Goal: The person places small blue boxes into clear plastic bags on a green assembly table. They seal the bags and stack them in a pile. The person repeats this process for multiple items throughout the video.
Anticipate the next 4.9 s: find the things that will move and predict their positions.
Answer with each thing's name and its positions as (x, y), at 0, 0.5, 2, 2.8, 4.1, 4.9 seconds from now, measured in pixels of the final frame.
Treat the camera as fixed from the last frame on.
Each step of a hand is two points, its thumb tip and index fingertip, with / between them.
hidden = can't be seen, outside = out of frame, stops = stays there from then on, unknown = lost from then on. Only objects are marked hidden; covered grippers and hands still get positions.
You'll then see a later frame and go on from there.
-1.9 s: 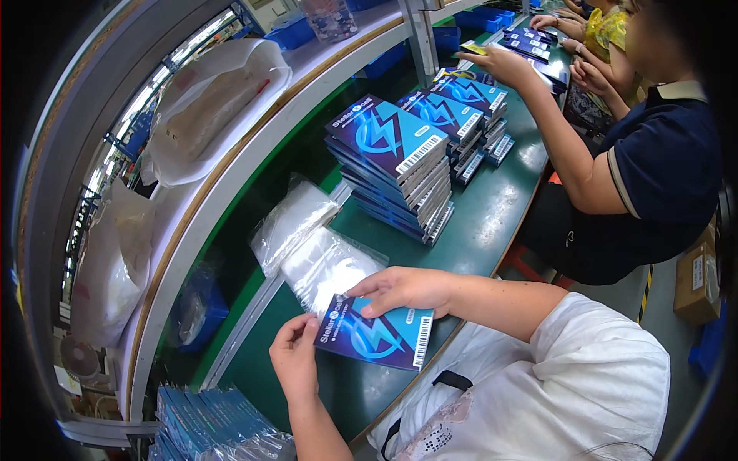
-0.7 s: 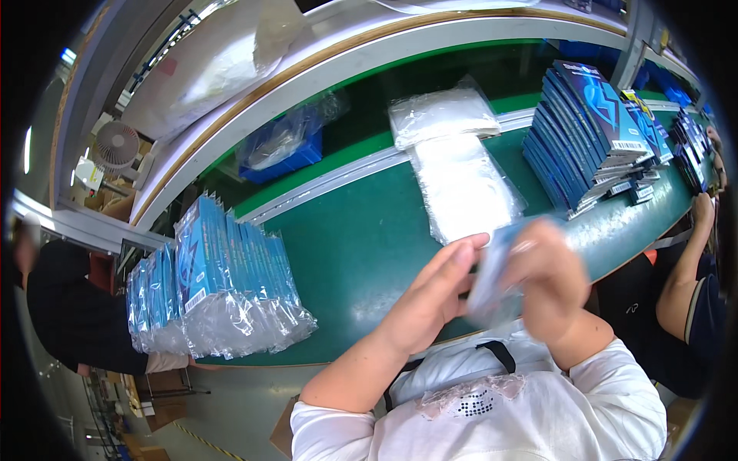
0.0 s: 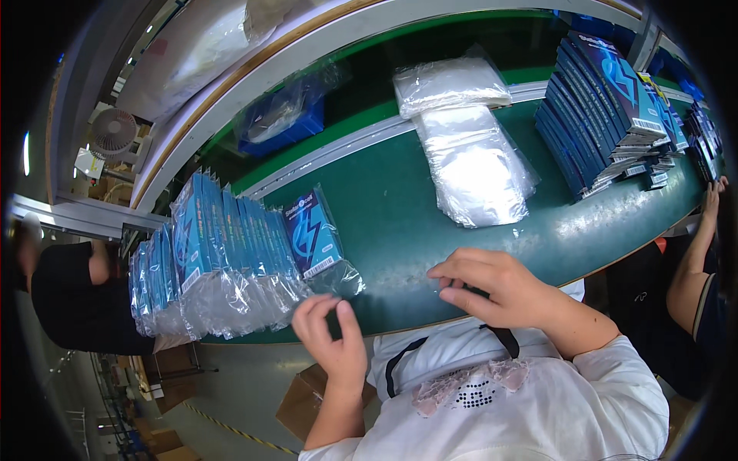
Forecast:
blue battery box: (311, 234) (311, 234) (330, 216) (336, 252) (314, 284) (314, 284)
clear plastic bag: (317, 244) (317, 244) (334, 227) (341, 264) (311, 300) (311, 300)
stack of bagged blue boxes: (233, 254) (231, 255) (230, 251) (233, 273) (219, 297) (236, 287)
left hand: (341, 308)/(321, 296) (299, 268)/(259, 272) (307, 269)/(258, 272) (309, 297)/(271, 297) (159, 326)/(177, 257) (169, 349)/(184, 282)
right hand: (451, 295)/(437, 277) (459, 285)/(448, 275) (362, 254)/(334, 236) (369, 296)/(347, 276) (191, 272)/(218, 201) (221, 165)/(217, 203)

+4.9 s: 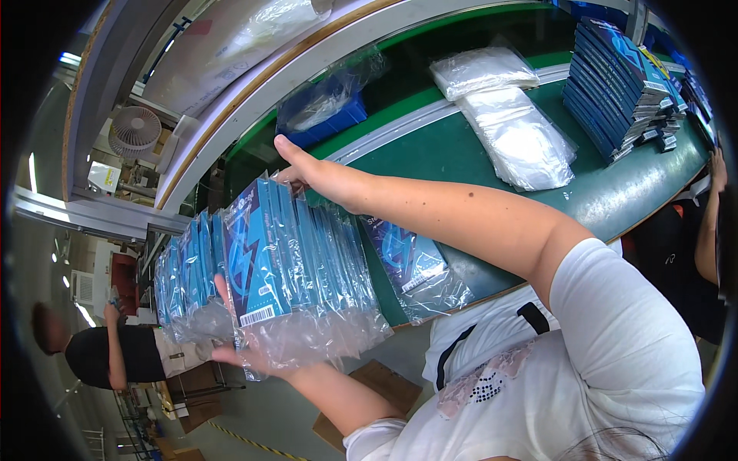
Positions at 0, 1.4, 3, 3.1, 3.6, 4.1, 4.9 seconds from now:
blue battery box: (400, 248) (400, 248) (400, 248) (400, 248) (400, 248) (391, 268) (397, 255)
clear plastic bag: (409, 262) (409, 262) (409, 262) (409, 262) (409, 262) (395, 281) (410, 261)
stack of bagged blue boxes: (297, 271) (298, 284) stops
blue battery box: (625, 55) (625, 55) (625, 55) (625, 55) (625, 55) (625, 55) (611, 38)
left hand: (209, 354)/(225, 278) (228, 350)/(212, 299) (198, 312)/(217, 248) (193, 285)/(217, 224) (196, 306)/(211, 249) outside (504, 182)/(516, 159)
right hand: (276, 141)/(262, 191) (251, 161)/(241, 206) (266, 285)/(276, 183) (251, 274)/(268, 182) (310, 249)/(322, 180) (398, 310)/(388, 264) (615, 56)/(626, 16)

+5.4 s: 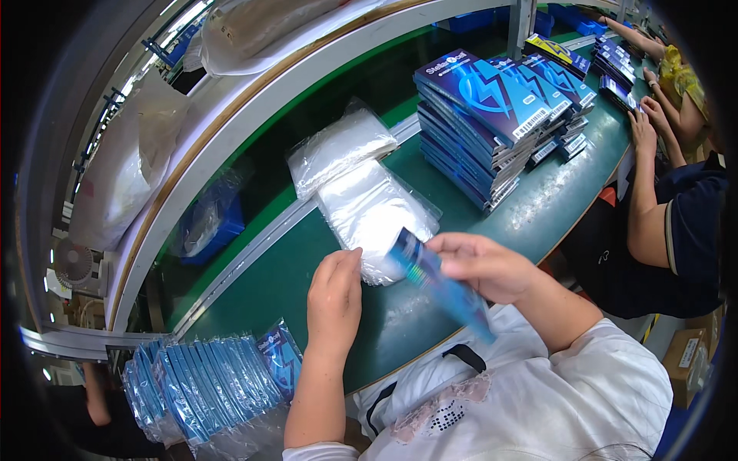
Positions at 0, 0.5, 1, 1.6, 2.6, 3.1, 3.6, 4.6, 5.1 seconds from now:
blue battery box: (438, 284) (427, 299) (404, 270) (428, 242) (280, 358) stops
clear plastic bag: (371, 221) (373, 221) (379, 228) (434, 267) (284, 368) stops
pack of clear plastic bags: (340, 149) (340, 149) (340, 149) (340, 149) (340, 149) (328, 152) (320, 147) (336, 149) (336, 149)
pile of loose clear bags: (374, 219) (374, 219) (374, 219) (374, 219) (374, 219) (372, 212) (366, 198) (362, 218) (366, 216)
left hand: (359, 268)/(361, 254) (362, 268)/(365, 263) (360, 277)/(343, 258) (383, 329)/(405, 300) (390, 314)/(351, 278) (410, 260)/(410, 230) (401, 245)/(398, 216) (355, 241)/(335, 220) (357, 264)/(362, 249)
right hand: (443, 259)/(418, 254) (433, 288)/(401, 253) (419, 266)/(427, 268) (459, 309)/(452, 300) (372, 183)/(349, 152) (356, 159)/(340, 142) (338, 126)/(335, 121) (399, 219)/(391, 192) (459, 82)/(484, 24)

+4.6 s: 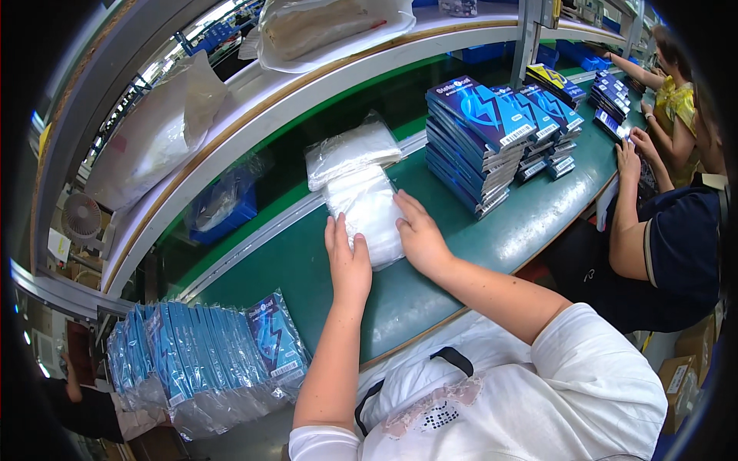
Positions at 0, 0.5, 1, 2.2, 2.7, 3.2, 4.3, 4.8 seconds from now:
blue battery box: (481, 112) (481, 112) (452, 135) (425, 294) (403, 275) (406, 281) (373, 210) (336, 292)
clear plastic bag: hidden (371, 217) (371, 217) (371, 217) (368, 217) (370, 216) (376, 224) (335, 300)
left hand: (358, 236)/(342, 216) (359, 254)/(365, 242) (355, 252)/(363, 237) (361, 245)/(362, 231) (353, 246)/(353, 239) (346, 247)/(349, 240) (390, 297)/(406, 276) (330, 331)/(318, 293)
right hand: (399, 220)/(394, 196) (460, 102)/(485, 56) (456, 172)/(462, 101) (428, 275)/(396, 258) (408, 258)/(383, 243) (407, 266)/(383, 245) (411, 281)/(401, 229) (380, 385)/(341, 372)

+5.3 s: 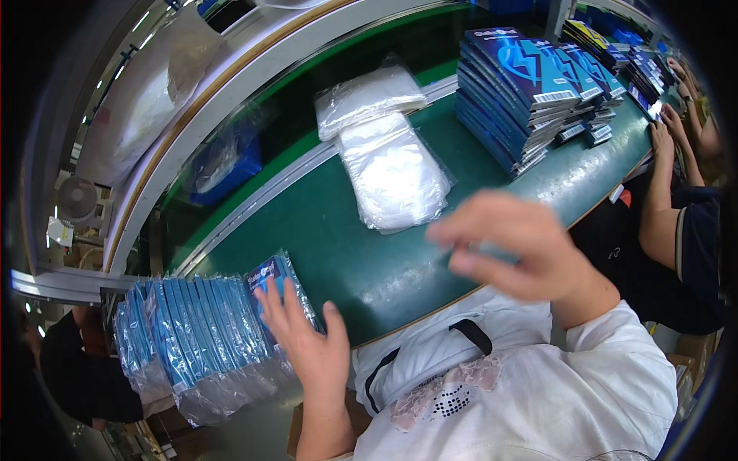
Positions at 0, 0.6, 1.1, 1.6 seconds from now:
blue battery box: (522, 66) (503, 42) (425, 255) (441, 232)
left hand: (324, 307)/(294, 281) (377, 213)/(383, 194) (380, 208)/(382, 192) (369, 207)/(368, 196)
right hand: (459, 262)/(442, 234) (494, 80)/(514, 5) (440, 235)/(407, 224) (444, 207)/(417, 190)

